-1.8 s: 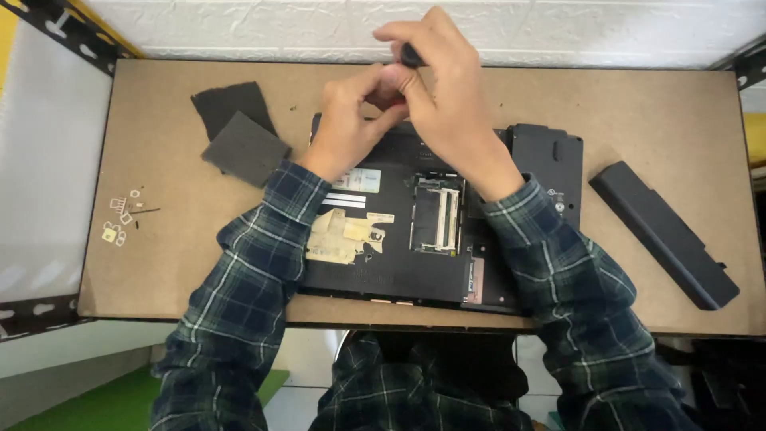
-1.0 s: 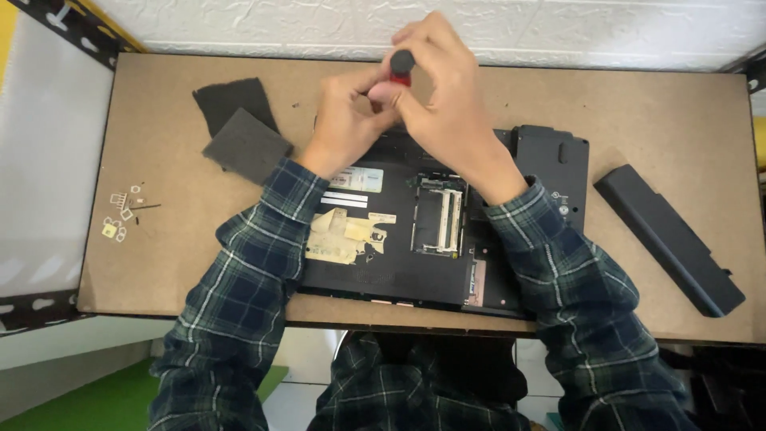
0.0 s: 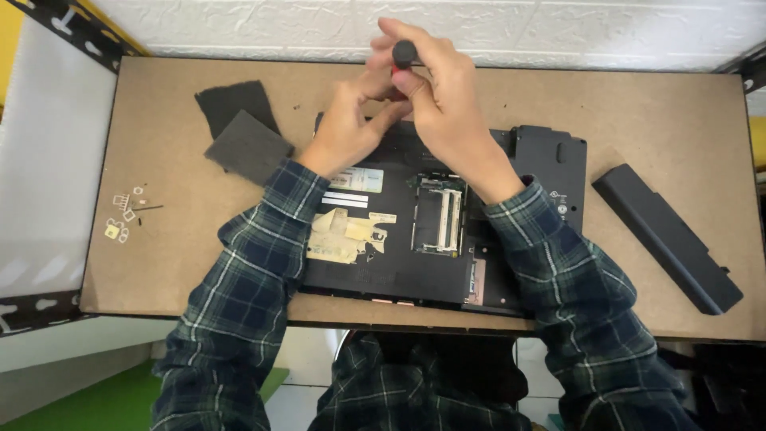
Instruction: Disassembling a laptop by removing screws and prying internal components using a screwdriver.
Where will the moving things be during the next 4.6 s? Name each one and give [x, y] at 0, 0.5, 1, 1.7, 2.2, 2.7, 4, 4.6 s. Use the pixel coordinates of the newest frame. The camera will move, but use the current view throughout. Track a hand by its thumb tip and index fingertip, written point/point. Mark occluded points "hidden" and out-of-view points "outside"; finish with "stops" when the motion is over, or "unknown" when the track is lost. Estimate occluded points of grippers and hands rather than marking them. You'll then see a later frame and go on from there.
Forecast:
red and black screwdriver: [401, 74] [399, 75] [398, 74] [392, 77] [397, 75] [399, 76] [446, 41] [445, 44]
left hand: [407, 101]/[421, 81] [411, 100]/[403, 105] [416, 111]/[412, 101] [410, 112]/[407, 83] [408, 106]/[408, 106] [407, 103]/[410, 93] [289, 84]/[283, 91] [290, 96]/[292, 94]
right hand: [403, 67]/[382, 23] [377, 78]/[372, 51] [408, 79]/[385, 46] [392, 81]/[377, 66] [413, 67]/[384, 21] [378, 79]/[373, 50] [463, 3]/[458, 11] [456, 8]/[453, 10]

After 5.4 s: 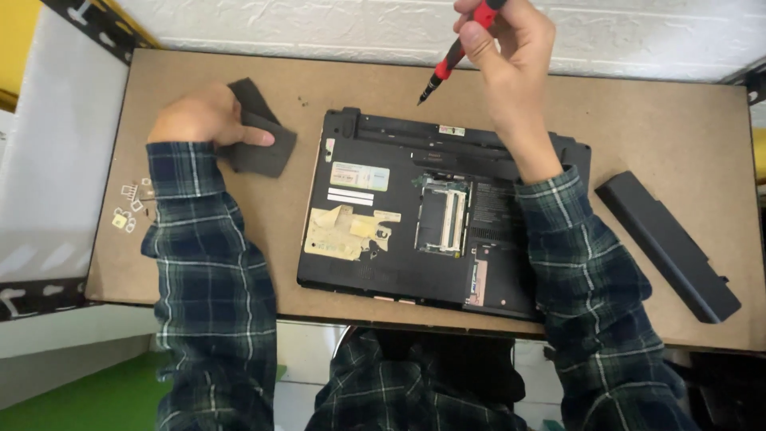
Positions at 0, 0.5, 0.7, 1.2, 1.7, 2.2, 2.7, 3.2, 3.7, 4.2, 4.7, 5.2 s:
red and black screwdriver: [457, 51] [411, 77] [409, 79] [406, 79] [405, 81] [396, 79] [391, 77] [390, 80] stops
black foam pad: [248, 98] [220, 106] stops
left hand: [272, 141]/[230, 143] [348, 90]/[358, 67] [397, 107]/[405, 99] [398, 119]/[399, 102] [398, 117]/[399, 101] [397, 114]/[400, 99] [393, 109]/[401, 103] [389, 106]/[396, 100] [390, 107]/[397, 104] [390, 107]/[397, 104] [390, 107]/[397, 104] [401, 118]/[398, 95]
right hand: [468, 22]/[461, 9] [402, 71]/[394, 59] [393, 78]/[394, 64] [387, 82]/[391, 68] [386, 80]/[389, 67] [382, 78]/[381, 64] [398, 75]/[373, 53] [397, 79]/[372, 61] [399, 78]/[373, 62] [400, 79]/[374, 66] [399, 78]/[373, 65] [397, 84]/[366, 64]

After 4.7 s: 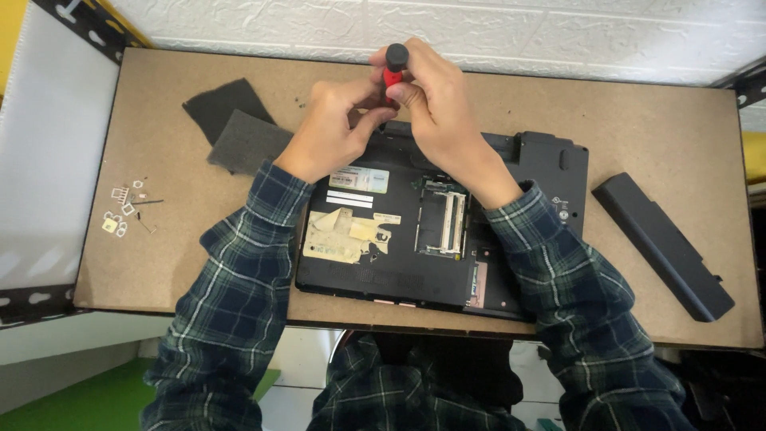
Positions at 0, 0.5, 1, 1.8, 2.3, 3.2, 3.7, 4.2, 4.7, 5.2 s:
left hand: [390, 107]/[398, 104] [402, 119]/[399, 95] [404, 111]/[413, 71] [403, 110]/[401, 74] [393, 107]/[406, 102] [397, 105]/[386, 107] [404, 113]/[381, 103] [394, 110]/[408, 87] [402, 115]/[393, 111] [401, 116]/[398, 95]
right hand: [400, 78]/[375, 64] [399, 84]/[367, 63] [403, 81]/[374, 59] [402, 75]/[378, 71] [396, 72]/[379, 24] [370, 83]/[368, 52] [388, 86]/[378, 42] [402, 78]/[379, 39] [381, 80]/[377, 42] [376, 84]/[374, 66]

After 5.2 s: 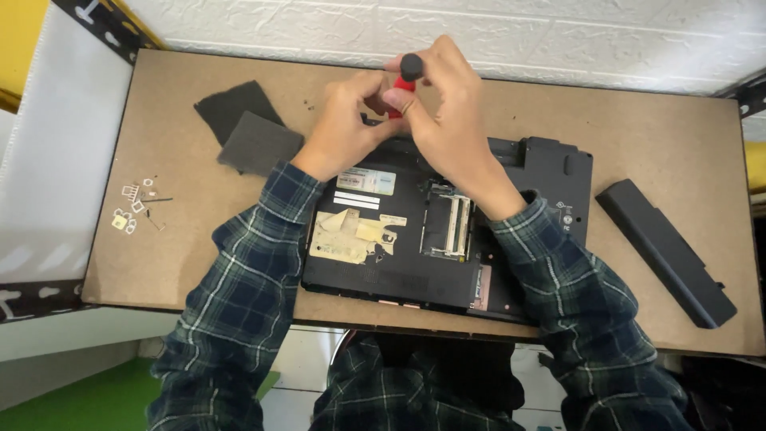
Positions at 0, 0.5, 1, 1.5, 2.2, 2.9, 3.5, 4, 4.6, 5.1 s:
red and black screwdriver: [403, 89] [431, 74] [456, 56] [445, 69] [421, 79] [357, 53] [360, 62] [375, 63] stops
left hand: [410, 119]/[408, 98] [387, 133]/[395, 115] [334, 75]/[341, 75] [300, 98]/[314, 94] [405, 115]/[408, 107] [373, 94]/[368, 76] [380, 98]/[371, 81] [390, 106]/[379, 88] [387, 94]/[389, 54] [376, 90]/[392, 84]
right hand: [389, 86]/[388, 69] [430, 59]/[423, 46] [472, 32]/[468, 26] [455, 45]/[448, 37] [411, 71]/[416, 54] [407, 126]/[413, 121] [407, 123]/[414, 114] [358, 57]/[366, 47] [380, 65]/[352, 31] [382, 60]/[359, 31]

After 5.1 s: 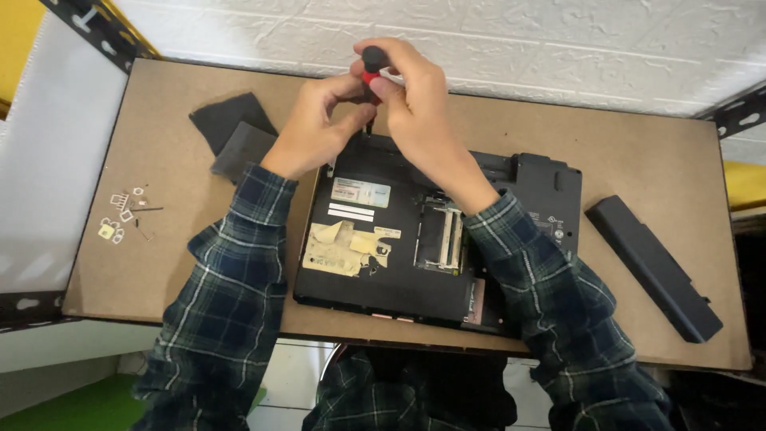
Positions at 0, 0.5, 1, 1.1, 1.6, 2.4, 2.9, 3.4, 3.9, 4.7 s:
red and black screwdriver: [371, 86] [383, 87] [367, 89] [368, 89] [370, 87] [381, 87] [373, 84] [383, 81] [399, 80] [432, 62]
left hand: [372, 106]/[387, 101] [387, 108]/[382, 106] [378, 109]/[357, 111] [385, 109]/[370, 103] [373, 108]/[386, 106] [374, 110]/[384, 107] [386, 117]/[377, 113] [387, 122]/[386, 108] [361, 123]/[379, 111] [295, 97]/[303, 106]
right hand: [378, 78]/[356, 50] [363, 84]/[356, 38] [357, 92]/[355, 71] [373, 84]/[356, 51] [380, 84]/[357, 32] [388, 75]/[375, 15] [363, 85]/[370, 19] [370, 80]/[363, 49] [399, 56]/[394, 36] [434, 32]/[440, 16]

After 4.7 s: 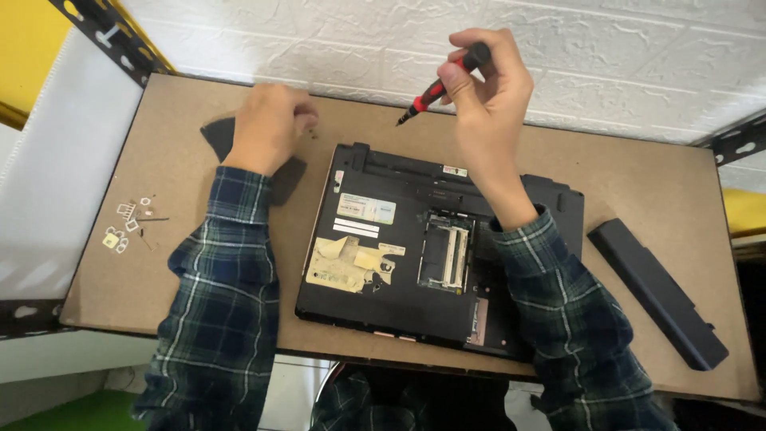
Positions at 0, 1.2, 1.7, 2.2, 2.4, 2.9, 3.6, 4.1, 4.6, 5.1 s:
red and black screwdriver: [440, 87] [456, 93] [483, 112] [537, 143] [529, 142] [525, 144] [538, 145] stops
left hand: [305, 116]/[312, 125] [332, 107]/[340, 92] [474, 149]/[481, 134] [513, 166]/[521, 159] [514, 166]/[528, 148] [515, 168]/[529, 149] [520, 171]/[533, 152] [522, 169]/[535, 153] [523, 170]/[537, 153] [520, 169]/[541, 150]
right hand: [444, 60]/[450, 45] [451, 64]/[461, 39] [460, 101]/[470, 73] [539, 129]/[537, 122] [528, 131]/[532, 117] [526, 130]/[527, 119] [542, 131]/[540, 122] [550, 133]/[547, 122] [554, 127]/[544, 123] [547, 128]/[546, 122]

